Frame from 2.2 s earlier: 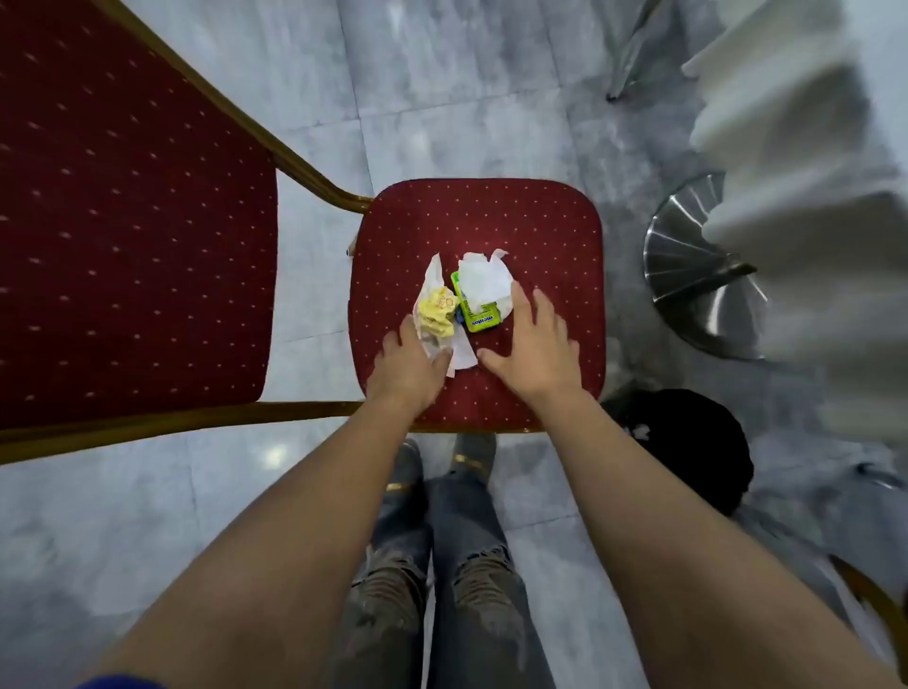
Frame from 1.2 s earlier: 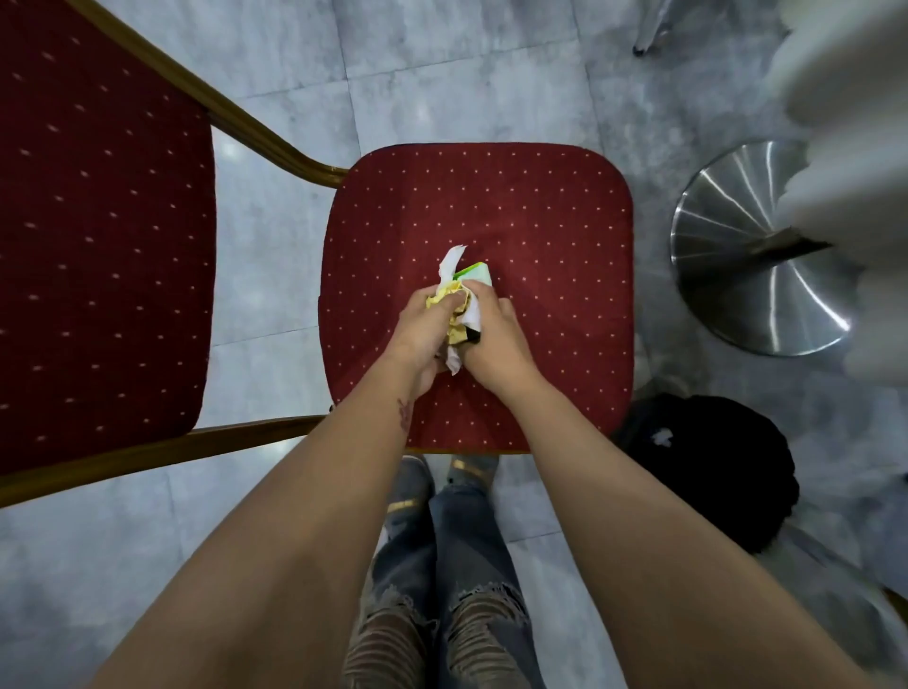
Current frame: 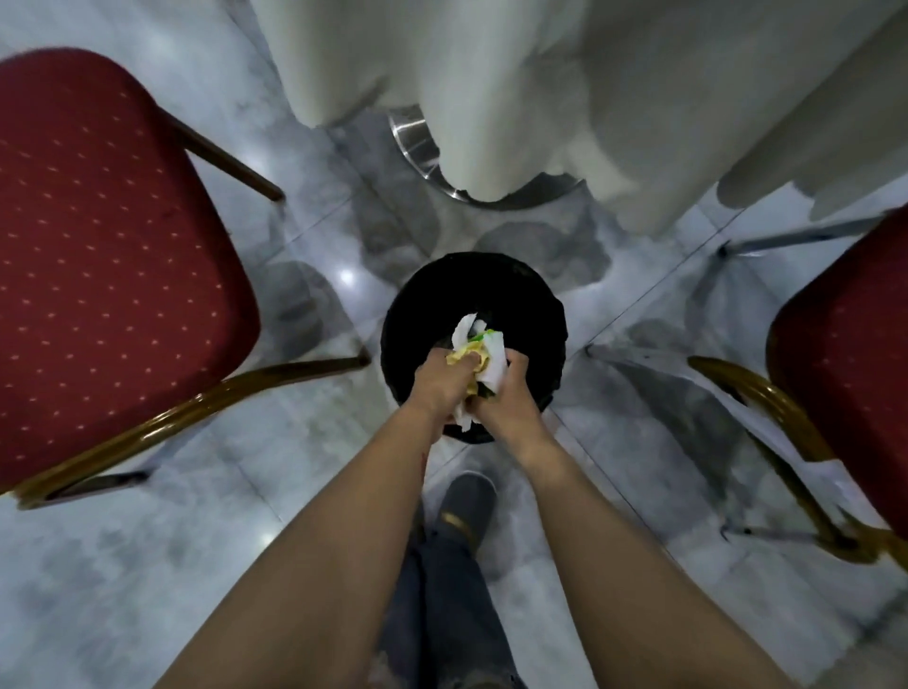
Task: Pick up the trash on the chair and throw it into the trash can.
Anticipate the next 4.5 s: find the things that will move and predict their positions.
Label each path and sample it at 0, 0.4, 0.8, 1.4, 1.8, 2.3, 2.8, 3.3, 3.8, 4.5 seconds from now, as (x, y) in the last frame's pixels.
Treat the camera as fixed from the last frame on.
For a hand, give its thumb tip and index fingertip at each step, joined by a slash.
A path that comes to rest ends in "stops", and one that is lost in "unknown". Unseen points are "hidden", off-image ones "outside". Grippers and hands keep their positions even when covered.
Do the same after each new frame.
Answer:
white tissues with green packet and yellow wrapper: (475, 355) (468, 351) (450, 350) stops
crumpled yellow paper with white tissue: hidden outside outside outside outside (881, 332) (807, 338) (543, 357) (470, 343) (465, 346)
left hand: (474, 353)/(463, 357) (469, 355)/(453, 346) (622, 396)/(578, 362) outside outside outside outside (606, 406)/(560, 358) (489, 356)/(443, 325) (378, 502)/(314, 421)
right hand: (456, 395)/(493, 354) (484, 397)/(521, 353) (679, 418)/(723, 390) outside outside outside outside (582, 415)/(603, 357) (481, 378)/(514, 319) (487, 527)/(520, 409)

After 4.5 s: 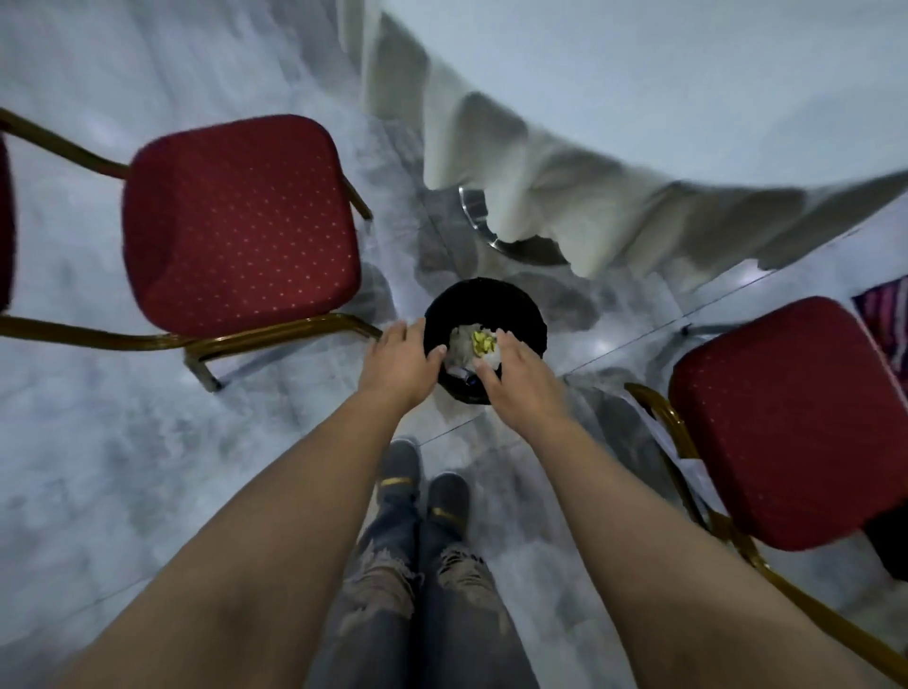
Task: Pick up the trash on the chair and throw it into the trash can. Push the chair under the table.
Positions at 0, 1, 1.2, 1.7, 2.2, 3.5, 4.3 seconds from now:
red dotted chair with gold frame: (206, 234) (206, 234) (206, 234) outside outside outside outside
left hand: (434, 340)/(412, 310) outside outside outside outside outside outside
right hand: (474, 358)/(499, 327) outside outside outside outside outside outside

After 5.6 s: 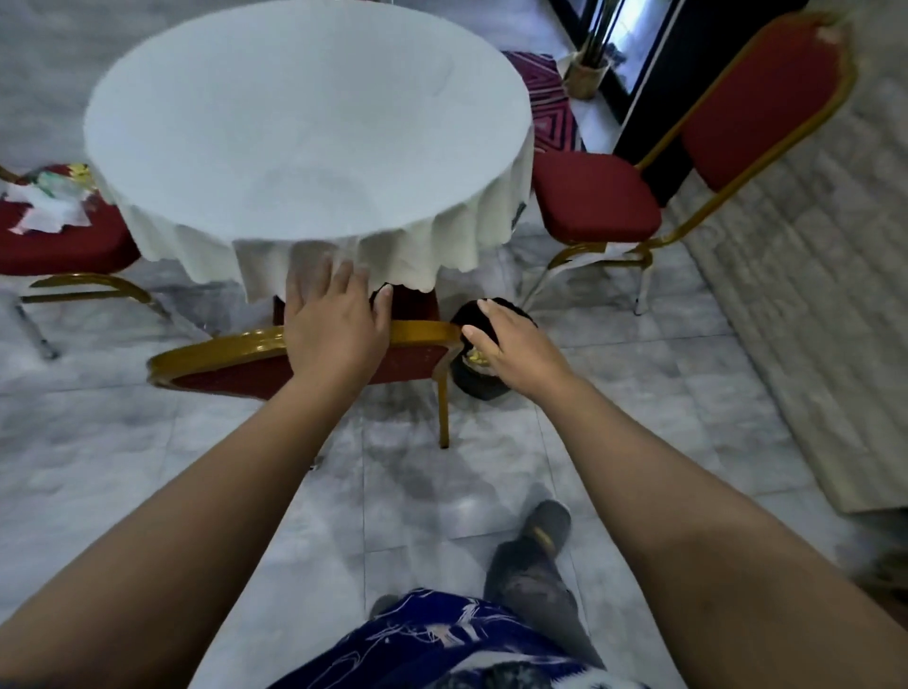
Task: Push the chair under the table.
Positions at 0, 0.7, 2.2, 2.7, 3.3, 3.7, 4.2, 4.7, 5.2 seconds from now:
red dotted chair with gold frame: (305, 355) (565, 195) stops
red dotted chair with gold frame: (645, 192) (645, 192) (746, 110) (747, 109) (704, 105) (664, 101) (633, 94) (605, 89) (601, 89)
left hand: (393, 285)/(368, 260) (727, 239)/(701, 221) (873, 62)/(841, 48) (856, 69)/(835, 49) (798, 62)/(783, 38) (755, 54)/(737, 29) (711, 47)/(694, 24) (684, 38)/(665, 18) (677, 35)/(658, 18)
right hand: (473, 324)/(487, 297) (792, 257)/(800, 251) (842, 16)/(840, 5) (829, 14)/outside (776, 6)/outside (727, 2)/outside outside outside outside

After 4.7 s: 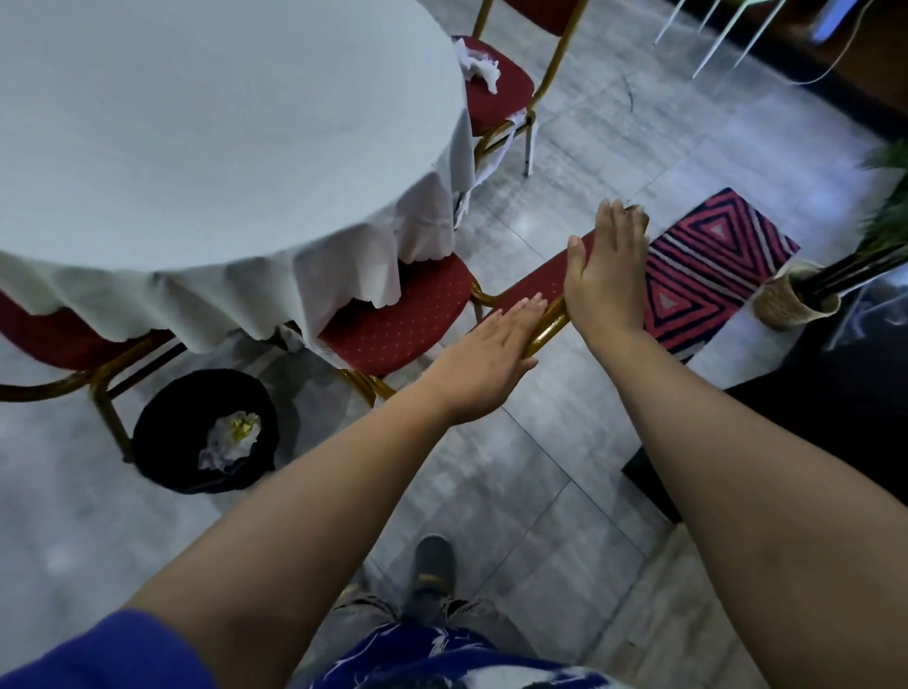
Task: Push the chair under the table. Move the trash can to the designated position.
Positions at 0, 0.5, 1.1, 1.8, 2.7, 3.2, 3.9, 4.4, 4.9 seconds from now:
white tissues with green packet and yellow wrapper: hidden hidden (202, 460) (202, 460) (189, 458) (171, 520) (496, 577) (623, 435) (662, 300)
crumpled yellow paper with white tissue: (237, 433) (237, 433) (237, 433) (237, 433) (225, 433) (246, 492) (541, 570) (652, 447) (682, 318)
red dotted chair with gold frame: (454, 313) (467, 307) (515, 301) stops
black round trash can: (206, 430) (206, 430) (206, 430) (206, 430) (201, 434) (210, 496) (556, 581) (682, 434) (712, 292)
left hand: (533, 352)/(537, 296) (540, 339)/(539, 285) (337, 385)/(315, 345) (109, 471)/(89, 468) (118, 428)/(132, 446) (91, 437)/(127, 464) (529, 476)/(529, 537) (651, 337)/(660, 387) (682, 208)/(676, 243)
right hand: (578, 237)/(612, 204) (579, 224)/(605, 198) (360, 335)/(386, 297) (203, 450)/(230, 426) (251, 418)/(268, 411) (289, 497)/(328, 484) (656, 621)/(644, 609) (760, 467)/(745, 466) (781, 300)/(768, 307)

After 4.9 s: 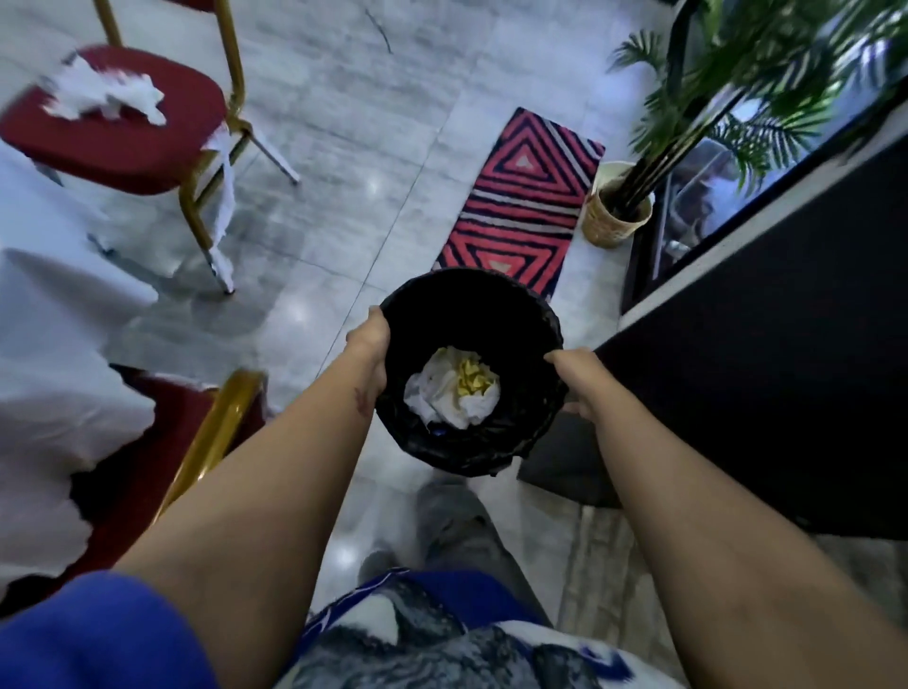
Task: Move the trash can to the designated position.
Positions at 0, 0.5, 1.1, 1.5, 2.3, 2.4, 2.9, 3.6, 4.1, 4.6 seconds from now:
white tissues with green packet and yellow wrapper: (421, 398) (391, 182) outside outside outside outside outside outside outside outside
crumpled yellow paper with white tissue: (467, 384) (424, 181) (380, 11) outside outside outside outside outside outside outside
black round trash can: (470, 371) (419, 157) outside outside outside outside outside outside outside outside
left hand: (378, 292)/(403, 325) (341, 101)/(369, 118) outside outside outside outside outside outside outside outside
right hand: (546, 352)/(541, 354) (479, 135)/(476, 149) outside outside outside outside outside outside outside outside

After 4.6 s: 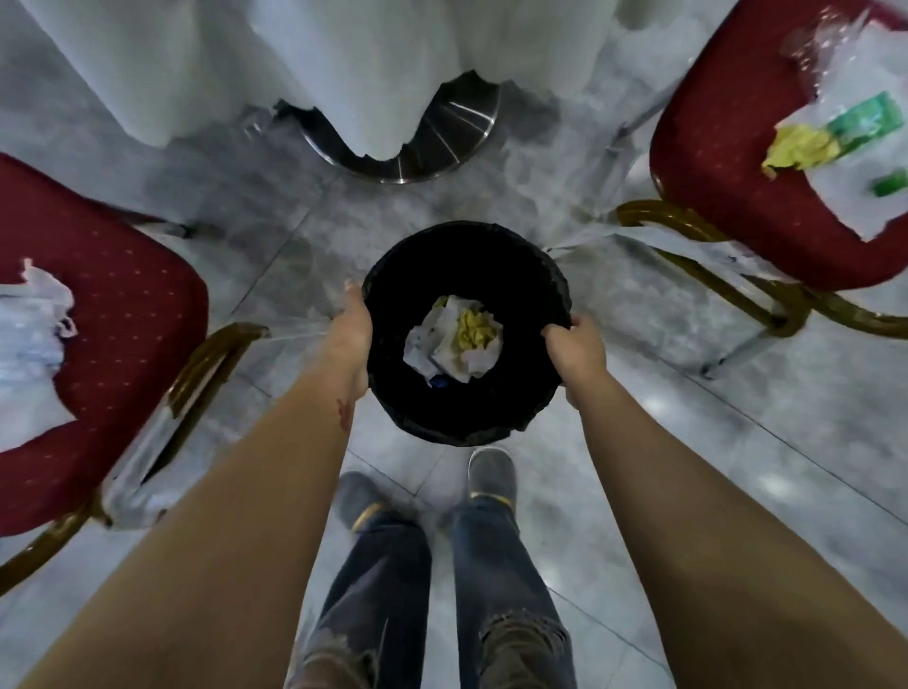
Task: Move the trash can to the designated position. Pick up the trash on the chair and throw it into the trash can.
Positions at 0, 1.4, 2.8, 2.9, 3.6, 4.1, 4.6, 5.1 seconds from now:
black round trash can: (467, 332) (453, 296) stops
white tissues with clear plastic: (28, 355) (28, 355) (19, 356) (33, 361) (206, 297) (460, 321) (453, 298) (467, 309)
left hand: (353, 275)/(391, 307) (83, 345)/(40, 343) outside outside (66, 221)/(130, 267) (424, 268)/(415, 286) (431, 284)/(420, 291) (468, 298)/(442, 286)
right hand: (548, 331)/(552, 321) (225, 311)/(251, 245) (31, 360)/outside (45, 359)/outside (231, 321)/(141, 242) (494, 347)/(454, 272) (472, 340)/(451, 273) (528, 316)/(537, 266)

